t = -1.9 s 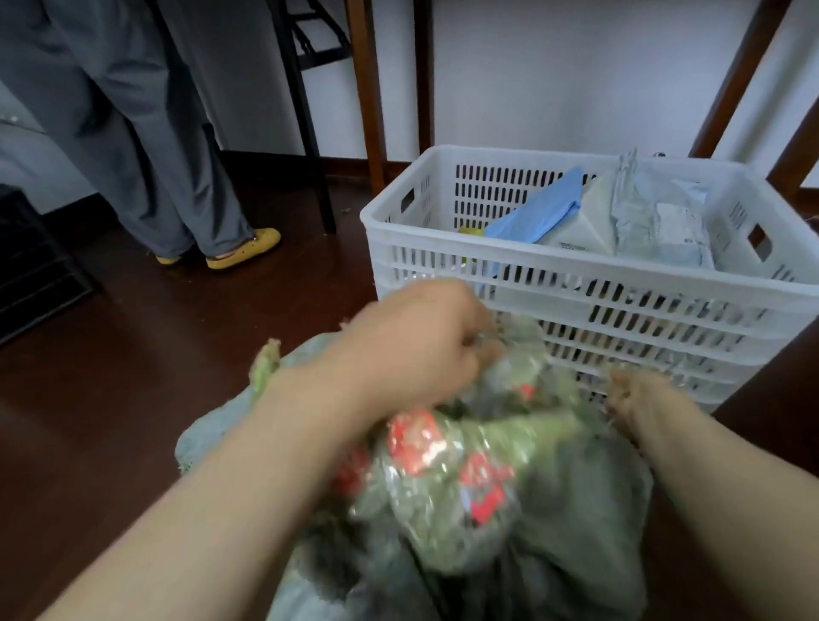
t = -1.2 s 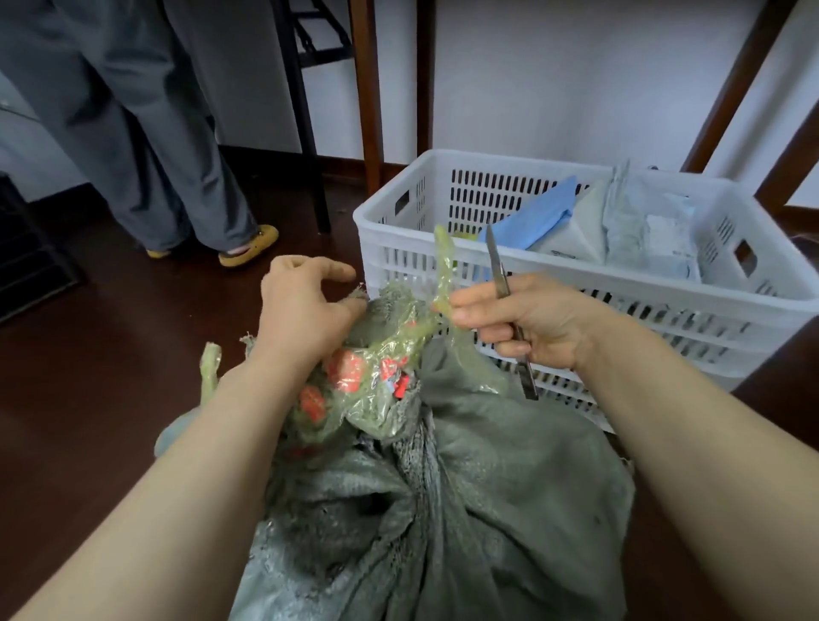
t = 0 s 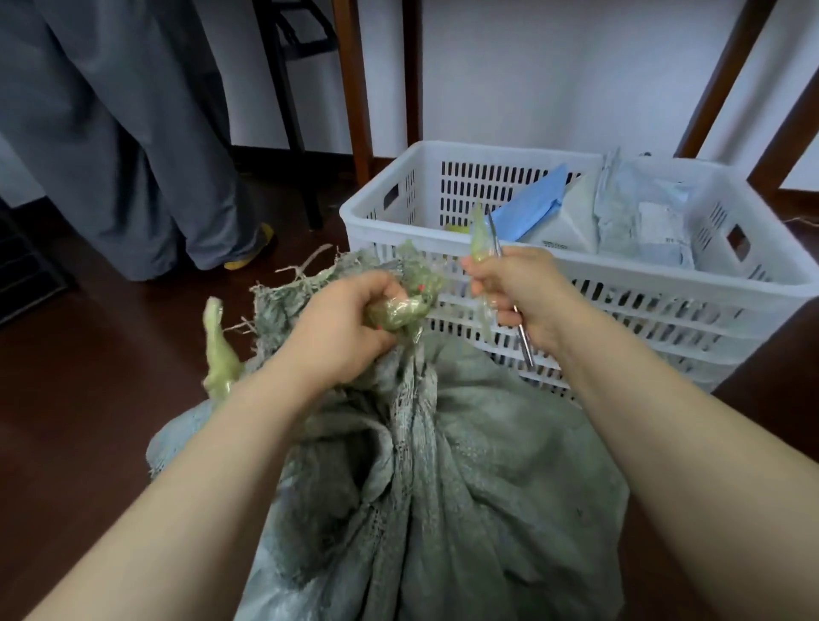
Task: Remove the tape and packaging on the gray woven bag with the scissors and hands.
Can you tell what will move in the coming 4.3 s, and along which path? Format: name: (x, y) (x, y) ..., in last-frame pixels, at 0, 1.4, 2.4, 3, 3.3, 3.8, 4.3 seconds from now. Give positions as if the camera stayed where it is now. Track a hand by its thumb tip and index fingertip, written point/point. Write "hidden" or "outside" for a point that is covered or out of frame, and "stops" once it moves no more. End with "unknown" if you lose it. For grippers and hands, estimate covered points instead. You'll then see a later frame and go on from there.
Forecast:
gray woven bag: (422, 480) (421, 490) (434, 487) (419, 484) (420, 488) (406, 478) (402, 485)
slim metal utility knife: (511, 294) (543, 345) (513, 299) (476, 336) (465, 347) (443, 325) (431, 318)
crumpled yellowish tape piece: (481, 262) (520, 332) (459, 289) (438, 324) (429, 327) (415, 326) (406, 327)
left hand: (398, 339)/(409, 311) (450, 370)/(435, 377) (427, 306)/(426, 307) (403, 327)/(354, 314) (401, 349)/(371, 373) (383, 334)/(386, 332) (388, 332)/(384, 331)
right hand: (461, 265)/(460, 270) (501, 333)/(515, 330) (466, 324)/(455, 312) (428, 352)/(439, 341) (398, 370)/(420, 338) (400, 358)/(414, 355) (382, 350)/(399, 343)

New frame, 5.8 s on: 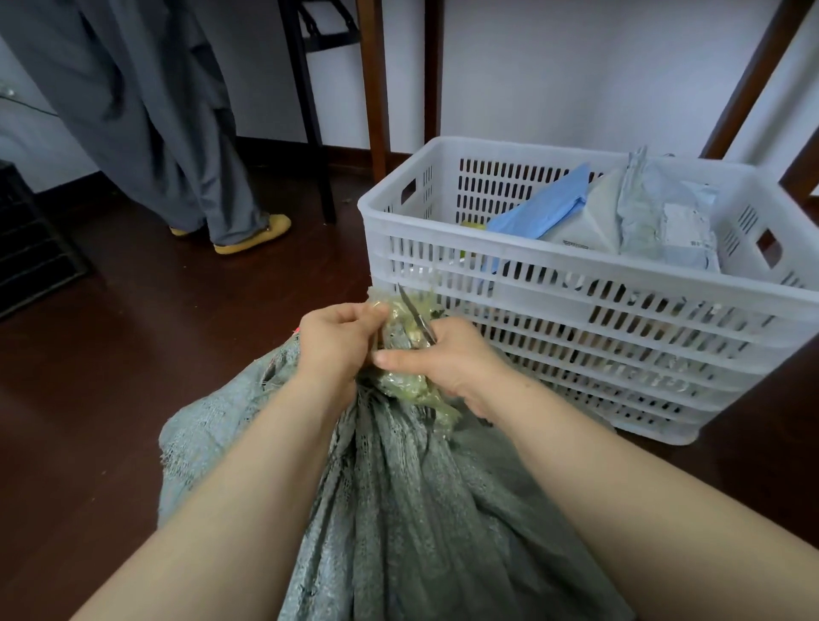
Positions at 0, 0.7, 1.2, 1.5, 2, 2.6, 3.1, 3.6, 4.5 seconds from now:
gray woven bag: (397, 493) (388, 498) (408, 489) (421, 473) (410, 484) (423, 477) (419, 482) (420, 479) (426, 485)
slim metal utility knife: (424, 328) (420, 346) (506, 344) (492, 324) (462, 343) (491, 305) (476, 345) (483, 300) (490, 300)
crumpled yellowish tape piece: (403, 327) (396, 340) (465, 325) (453, 317) (428, 343) (442, 286) (401, 310) (390, 302) (406, 320)
left hand: (387, 306)/(388, 318) (358, 339)/(350, 342) (279, 306)/(291, 260) (442, 242)/(401, 276) (353, 325)/(334, 331) (405, 281)/(416, 293) (397, 290)/(422, 301) (421, 318)/(412, 287) (414, 357)/(429, 332)
right hand: (374, 361)/(390, 350) (359, 365)/(367, 367) (434, 341)/(457, 349) (423, 354)/(443, 341) (392, 366)/(415, 357) (430, 264)/(431, 275) (426, 326)/(394, 304) (429, 316)/(436, 309) (457, 295)/(466, 317)

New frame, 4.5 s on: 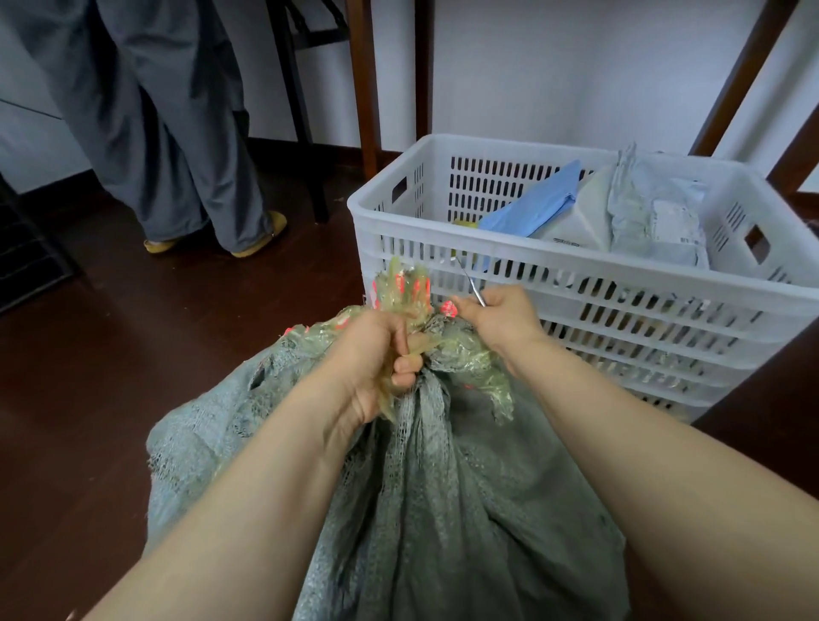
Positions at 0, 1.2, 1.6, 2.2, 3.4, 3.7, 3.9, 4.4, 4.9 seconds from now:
gray woven bag: (416, 487) (417, 475) (414, 479) (400, 478) (417, 460) (414, 471) (416, 485) (411, 473) (407, 470)
slim metal utility knife: (480, 298) (490, 366) (476, 379) (430, 334) (511, 284) (521, 314) (547, 316) (515, 243) (501, 320)
crumpled yellowish tape piece: (394, 320) (357, 309) (359, 304) (353, 301) (373, 268) (357, 312) (359, 312) (345, 314) (328, 317)
left hand: (403, 358)/(418, 332) (382, 315)/(377, 313) (385, 308)/(375, 312) (400, 322)/(391, 318) (402, 307)/(406, 286) (366, 275)/(379, 295) (379, 302)/(366, 327) (344, 262)/(379, 278) (369, 324)/(376, 310)
right hand: (446, 294)/(456, 316) (445, 358)/(439, 366) (430, 373)/(428, 388) (414, 334)/(416, 357) (435, 251)/(465, 257) (460, 320)/(482, 305) (503, 349)/(519, 332) (451, 263)/(460, 256) (448, 323)/(462, 320)

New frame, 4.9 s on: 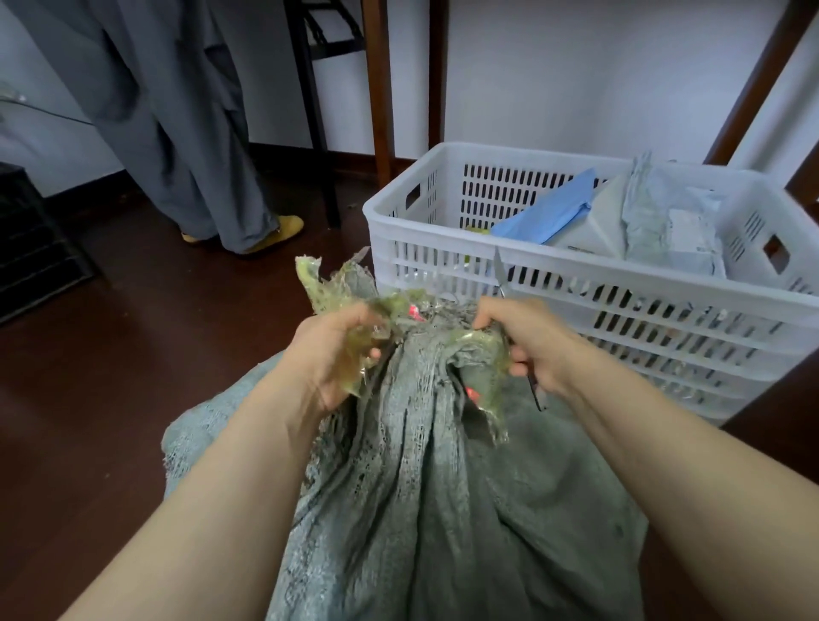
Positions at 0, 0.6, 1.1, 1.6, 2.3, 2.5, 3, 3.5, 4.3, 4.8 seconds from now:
gray woven bag: (422, 474) (413, 487) (429, 470) (429, 479) (411, 486) (400, 482) (397, 491) (410, 501) (418, 516) (379, 464)
slim metal utility knife: (517, 327) (478, 353) (529, 298) (488, 312) (466, 331) (475, 330) (493, 341) (528, 313) (395, 387) (500, 341)
crumpled yellowish tape piece: (346, 320) (341, 307) (363, 308) (377, 337) (364, 295) (347, 282) (348, 289) (331, 299) hidden hidden
left hand: (386, 328)/(392, 314) (375, 334)/(356, 327) (393, 337)/(394, 339) (407, 300)/(439, 313) (404, 307)/(398, 338) (395, 316)/(372, 340) (395, 332)/(361, 355) (341, 336)/(363, 302) unknown
right hand: (464, 328)/(478, 326) (409, 370)/(437, 365) (506, 344)/(538, 315) (423, 324)/(435, 310) (394, 324)/(420, 326) (399, 332)/(431, 319) (423, 367)/(446, 343) (510, 357)/(501, 330) (353, 408)/(381, 414) (434, 332)/(452, 339)

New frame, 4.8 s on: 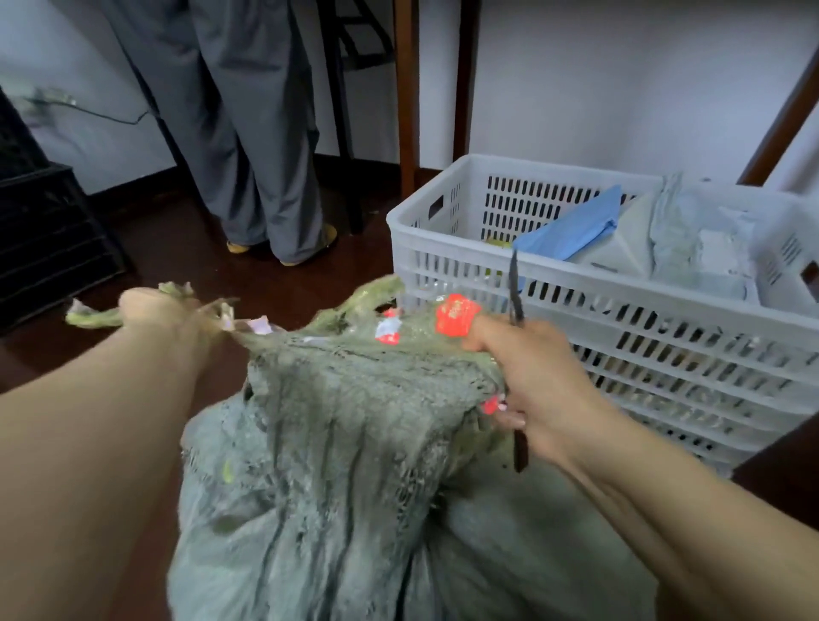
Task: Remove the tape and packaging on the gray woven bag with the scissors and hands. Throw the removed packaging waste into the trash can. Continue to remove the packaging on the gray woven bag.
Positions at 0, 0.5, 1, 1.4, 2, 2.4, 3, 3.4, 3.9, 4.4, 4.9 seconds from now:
gray woven bag: (390, 474) (433, 487) (434, 450) stops
slim metal utility knife: (518, 359) (537, 280) (475, 329) (453, 335) (534, 237) (701, 189) hidden hidden hidden hidden hidden
crumpled yellowish tape piece: hidden (313, 284) (383, 302) (389, 305) (466, 197) (676, 57) hidden hidden hidden hidden hidden
right hand: (451, 345)/(470, 353) (486, 297)/(519, 266) (406, 316)/(406, 325) (399, 345)/(407, 340) (488, 250)/(494, 240) (601, 149)/(618, 196) unknown

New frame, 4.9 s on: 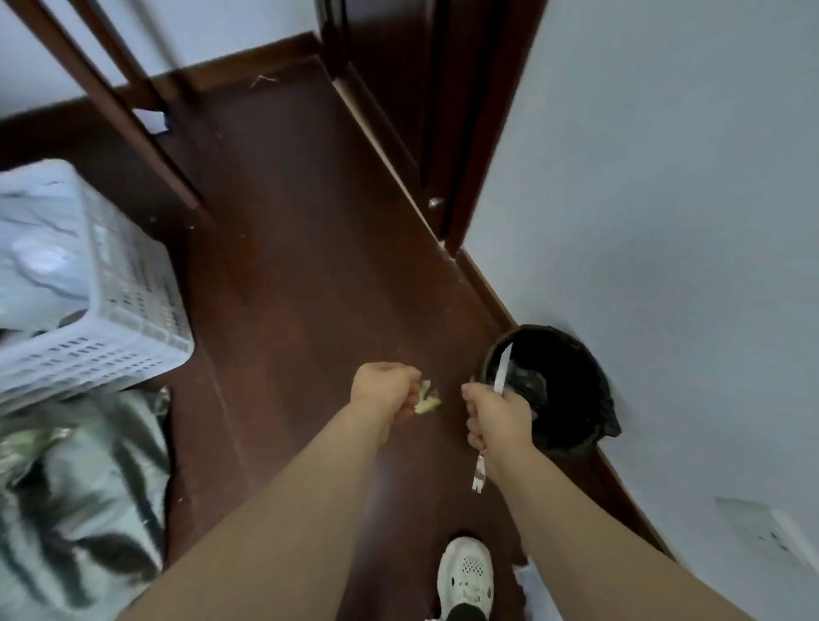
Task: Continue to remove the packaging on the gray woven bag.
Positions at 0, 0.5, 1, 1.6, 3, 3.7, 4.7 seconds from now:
gray woven bag: (77, 493) (77, 493) (77, 493) outside outside outside outside
slim metal utility knife: (493, 416) outside outside outside outside outside outside
crumpled yellowish tape piece: (426, 399) (61, 533) hidden hidden hidden hidden hidden
left hand: (418, 376)/(419, 374) outside outside outside outside outside outside
right hand: (467, 393)/(468, 397) outside outside outside outside outside outside

